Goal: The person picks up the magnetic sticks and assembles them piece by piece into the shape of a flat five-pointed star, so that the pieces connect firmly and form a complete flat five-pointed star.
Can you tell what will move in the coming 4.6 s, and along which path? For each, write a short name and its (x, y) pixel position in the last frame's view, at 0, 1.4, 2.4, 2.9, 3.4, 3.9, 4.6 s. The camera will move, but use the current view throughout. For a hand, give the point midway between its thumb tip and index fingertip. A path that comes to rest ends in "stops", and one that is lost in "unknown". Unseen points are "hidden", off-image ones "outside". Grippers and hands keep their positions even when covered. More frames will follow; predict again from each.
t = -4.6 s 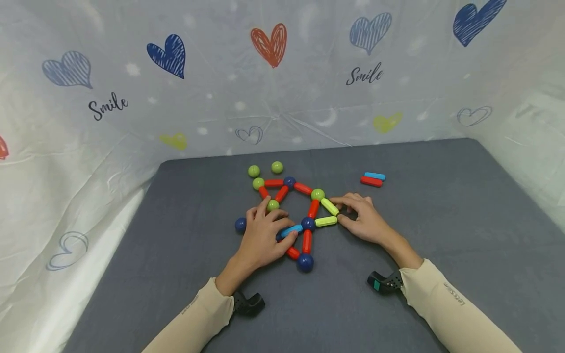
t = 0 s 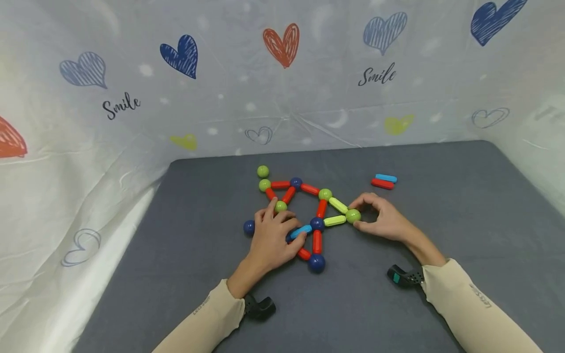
green magnetic ball: (353, 216) (353, 218) (358, 234) (349, 250) (347, 256) (347, 258) (345, 260)
red magnetic stick: (382, 183) (382, 183) (382, 183) (382, 183) (384, 183) (375, 194) (371, 194)
left hand: (301, 231) (299, 231) (286, 216) (288, 214) (291, 216) (292, 217) (308, 239)
right hand: (350, 217) (336, 221) (344, 208) (344, 212) (376, 186) (374, 193) (370, 194)

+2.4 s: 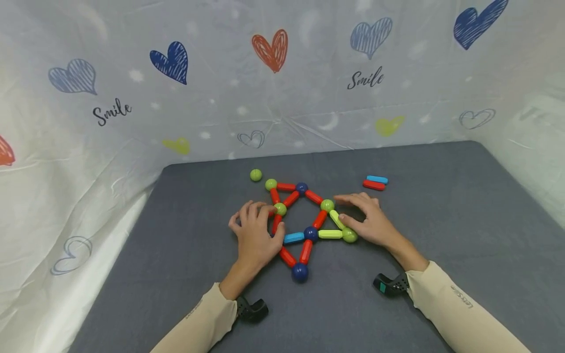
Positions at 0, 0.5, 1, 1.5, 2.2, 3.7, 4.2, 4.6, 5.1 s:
green magnetic ball: (350, 235) (341, 251) (339, 257) (339, 259) (336, 261) (314, 260) (314, 260) (314, 260) (313, 265)
red magnetic stick: (374, 185) (374, 185) (374, 185) (365, 195) (362, 195) (338, 216) (339, 215) (339, 215) (343, 222)
light blue magnetic stick: (377, 179) (377, 179) (377, 179) (377, 179) (377, 179) (377, 179) (377, 179) (370, 187) (352, 200)
left hand: (278, 218) (280, 217) (284, 218) (285, 219) (300, 241) (291, 231) stops
right hand: (335, 210) (335, 213) (367, 188) (365, 194) (361, 195) (335, 216) (373, 184) (369, 188) (351, 203)

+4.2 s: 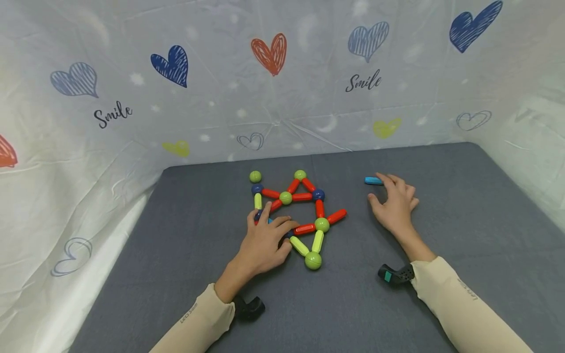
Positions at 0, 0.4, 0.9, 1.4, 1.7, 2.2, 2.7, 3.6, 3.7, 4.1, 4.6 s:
light blue magnetic stick: (375, 180) (368, 188) (351, 201) (341, 206) stops
right hand: (371, 185) (368, 189) (350, 204) (342, 209) (343, 207) (343, 215) (343, 213) (344, 209) (343, 207) (345, 200) (300, 180)

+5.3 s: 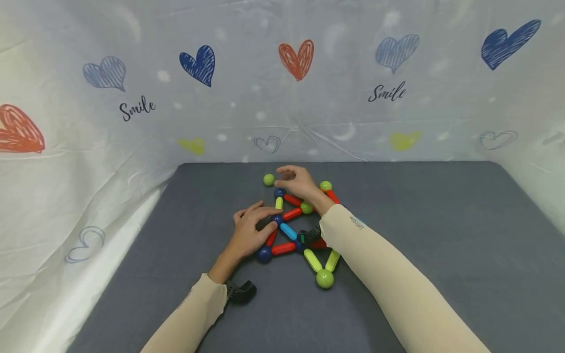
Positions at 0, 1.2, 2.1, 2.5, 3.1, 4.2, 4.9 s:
magnetic stick and ball star frame: (308, 227) (308, 227) (308, 227) (311, 225) (294, 221) (291, 220) (289, 207)
green magnetic ball: (325, 278) (325, 278) (325, 278) (325, 277) (289, 271) hidden (302, 251)
green magnetic ball: (269, 180) (284, 167) (358, 195) (368, 206) (361, 222) (344, 240) (344, 205)
red magnetic stick: (358, 235) (358, 235) (358, 235) (359, 235) (333, 239) (325, 241) (329, 213)
light blue magnetic stick: (356, 220) (356, 220) (356, 220) (357, 219) (336, 224) (332, 225) (329, 199)
left hand: (277, 216) (276, 215) (279, 216) (282, 218) (265, 207) (316, 245) (297, 224)
right hand: (273, 176) (280, 166) (355, 194) (367, 206) (359, 222) (341, 240) (325, 230)

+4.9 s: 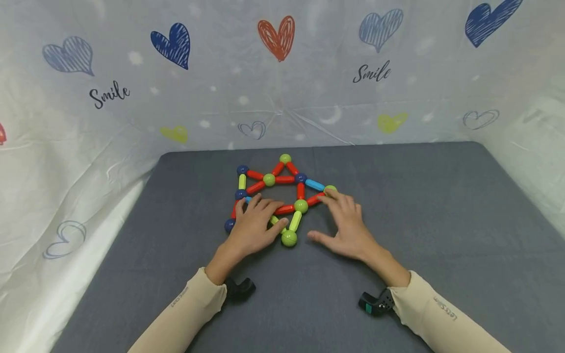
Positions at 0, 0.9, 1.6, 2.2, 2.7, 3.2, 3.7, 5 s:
magnetic stick and ball star frame: (275, 195) (285, 194) (295, 204) (305, 221) (301, 225) stops
green magnetic ball: (289, 238) (311, 232) (324, 223) (335, 215) hidden hidden hidden hidden
green magnetic ball: (330, 191) (339, 183) (305, 161) (296, 173) (301, 177) stops
red magnetic stick: (315, 199) (328, 191) (309, 171) (305, 184) (308, 188) stops
light blue magnetic stick: (315, 185) (323, 179) (294, 168) (289, 185) stops
left hand: (284, 212) (276, 210) (284, 212) (286, 223) (287, 216) (284, 216) (283, 216) (271, 219)
right hand: (311, 216) (302, 233) (318, 205) (319, 222) (314, 217) (314, 218) (315, 218) (328, 210)

